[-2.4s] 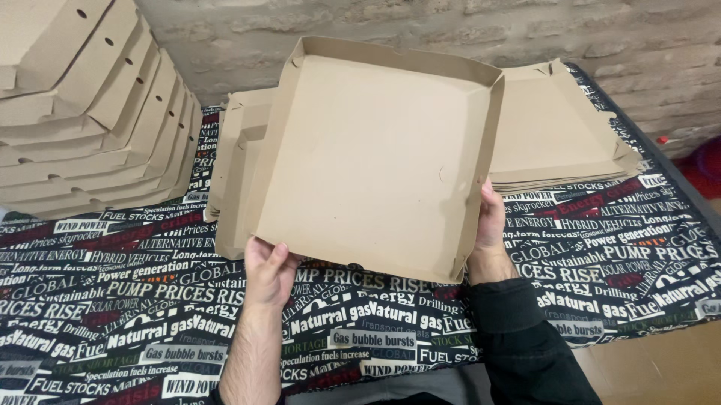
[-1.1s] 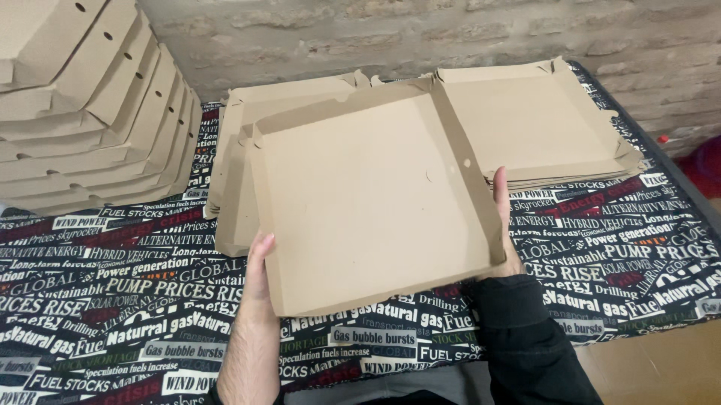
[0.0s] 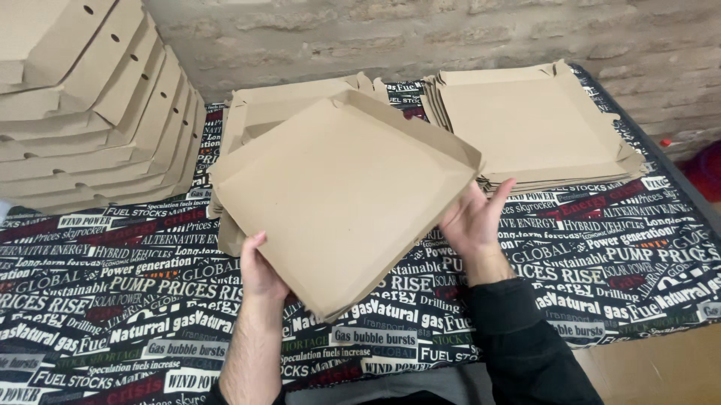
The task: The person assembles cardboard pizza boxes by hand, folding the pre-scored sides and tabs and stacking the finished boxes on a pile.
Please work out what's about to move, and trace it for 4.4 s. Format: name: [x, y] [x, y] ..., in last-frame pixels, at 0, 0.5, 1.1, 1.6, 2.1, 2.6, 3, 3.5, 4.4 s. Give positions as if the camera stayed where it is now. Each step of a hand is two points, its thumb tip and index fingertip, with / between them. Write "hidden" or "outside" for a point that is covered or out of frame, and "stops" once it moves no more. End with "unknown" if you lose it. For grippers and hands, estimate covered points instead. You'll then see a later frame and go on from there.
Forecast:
cardboard pizza box lid: [344, 202] [364, 245] [379, 215] [495, 108] [494, 71] [467, 64] [393, 73] [266, 110] [309, 182]
cardboard pizza box base: [232, 231] [232, 231] [232, 231] [292, 196] [290, 193] [286, 193] [282, 196] [268, 202] hidden
left hand: [259, 225]/[266, 208] [255, 240]/[262, 228] [226, 214]/[260, 210] [261, 258]/[221, 227] [265, 252]/[241, 232] [264, 253]/[244, 247] [265, 253]/[244, 246] [265, 255]/[242, 249] [258, 257]/[212, 228]
right hand: [520, 175]/[453, 153] [451, 199]/[433, 192] [469, 186]/[466, 181] [546, 142]/[547, 119] [568, 91]/[580, 85] [501, 71]/[528, 53] [423, 92]/[440, 51] [304, 134]/[286, 94] [311, 248]/[285, 224]

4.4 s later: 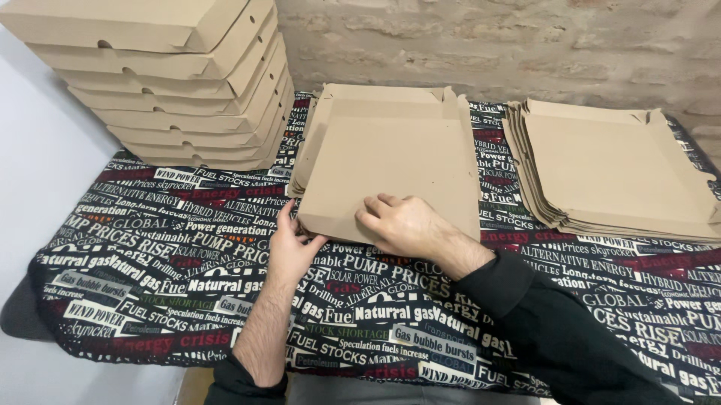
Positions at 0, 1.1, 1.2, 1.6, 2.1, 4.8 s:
cardboard pizza box lid: [389, 178] [387, 177] [386, 178] [385, 177] [392, 193] outside
left hand: [326, 239]/[289, 203] [327, 246]/[317, 203] [328, 244]/[316, 202] [316, 224]/[306, 201] [307, 231]/[300, 207] [209, 55]/[204, 77]
right hand: [376, 241]/[358, 213] [458, 217]/[468, 205] [452, 217]/[459, 207] [459, 215]/[461, 213] [471, 198]/[462, 202] [425, 252]/[428, 255]

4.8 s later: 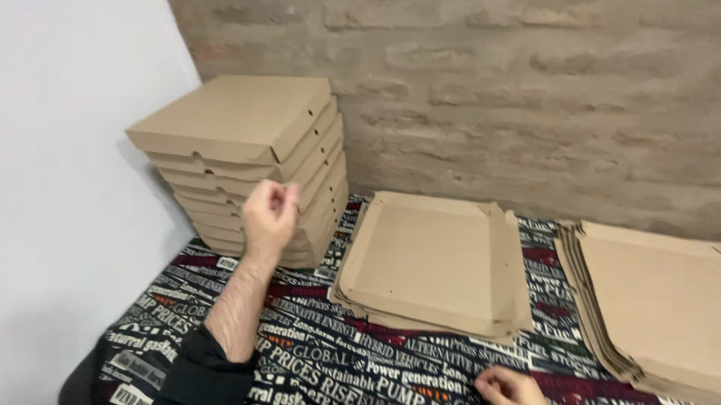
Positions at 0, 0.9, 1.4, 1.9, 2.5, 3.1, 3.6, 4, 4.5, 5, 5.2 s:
cardboard pizza box base: [434, 261] [447, 266] [501, 302] [527, 338] [561, 336] [578, 333] [565, 352] [538, 324] [575, 331] stops
left hand: [294, 187]/[287, 204] [437, 315]/[446, 314] [459, 314]/[463, 310] [480, 395]/[477, 375] [496, 400]/[489, 393] [503, 397]/[492, 367] [421, 343]/[416, 340] [447, 347]/[428, 310] [497, 396]/[488, 392] [496, 391]/[491, 385] [501, 395]/[494, 377]
right hand: [478, 385]/[481, 389] [478, 391]/[478, 395] [571, 351]/[540, 342] [583, 348]/[558, 338] [583, 351]/[581, 350] [581, 352]/[583, 344] [681, 370]/[613, 324] [616, 351]/[592, 338] [592, 351]/[595, 350] [586, 354]/[593, 350] [585, 352]/[593, 347]

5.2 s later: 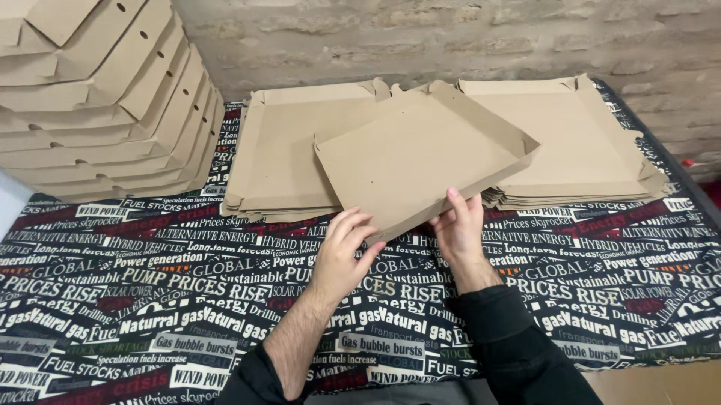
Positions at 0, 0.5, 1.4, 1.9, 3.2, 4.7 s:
cardboard pizza box base: [422, 160] [394, 195] [420, 160] [404, 151] [406, 163] [416, 160]
left hand: [385, 242]/[377, 229] [287, 222]/[291, 218] [375, 245]/[369, 243] [330, 213]/[315, 199] [306, 208]/[309, 210] [388, 249]/[387, 248]
right hand: [451, 188]/[460, 183] [508, 182]/[473, 179] [478, 182]/[471, 175] [476, 186]/[464, 176] [485, 178]/[466, 178] [452, 196]/[452, 187]

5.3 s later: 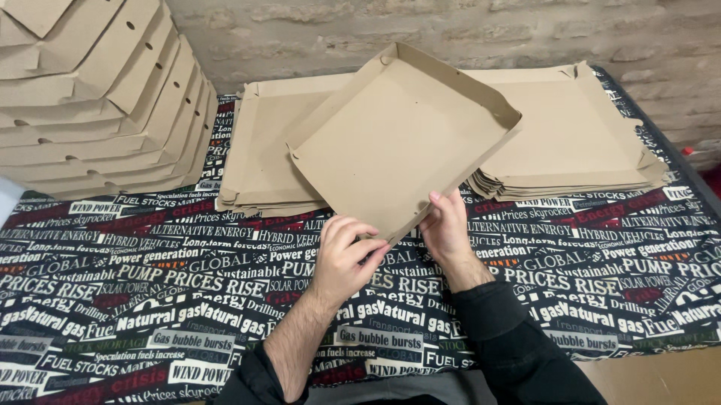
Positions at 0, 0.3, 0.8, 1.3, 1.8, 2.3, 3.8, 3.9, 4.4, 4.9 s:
cardboard pizza box base: [403, 141] [380, 157] [337, 182] [318, 184] stops
cardboard pizza box lid: [563, 126] [563, 126] [563, 126] [554, 120] [560, 110] [594, 152] [410, 199] [403, 193] [459, 128] [453, 138]
left hand: [388, 244]/[385, 243] [404, 261]/[401, 250] [391, 253]/[400, 241] [399, 266]/[399, 252] [395, 263]/[395, 252] [409, 249]/[416, 237] [291, 210]/[297, 189] [293, 210]/[296, 191] [410, 265]/[402, 239] [408, 247]/[409, 246]
right hand: [433, 194]/[435, 181] [448, 187]/[444, 180] [438, 182]/[443, 170] [516, 192]/[521, 184] [554, 147]/[549, 152] [574, 166]/[580, 162] [517, 190]/[493, 196] [482, 183]/[471, 182] [504, 171]/[498, 177] [484, 181]/[483, 178]

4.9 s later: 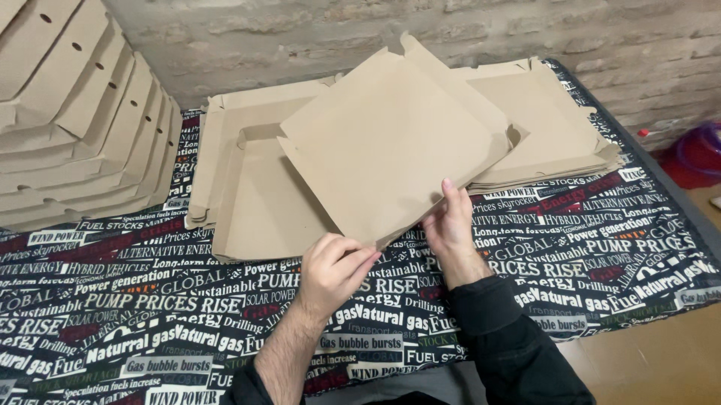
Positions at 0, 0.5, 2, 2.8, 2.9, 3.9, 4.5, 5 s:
cardboard pizza box lid: [400, 144] [386, 137] [406, 155] [416, 158] [418, 156] [378, 152] [371, 189] [395, 146]
left hand: [375, 252]/[376, 251] [378, 251]/[380, 249] [367, 260]/[355, 222] [376, 255]/[374, 250] [377, 253]/[374, 248] [306, 215]/[280, 196] [260, 211]/[265, 198] [259, 204]/[279, 193]
right hand: [447, 180]/[447, 177] [431, 184]/[431, 175] [491, 163]/[471, 162] [492, 171]/[476, 166] [488, 177]/[476, 173] [487, 174]/[441, 149] [503, 182]/[465, 170] [481, 176]/[464, 167]

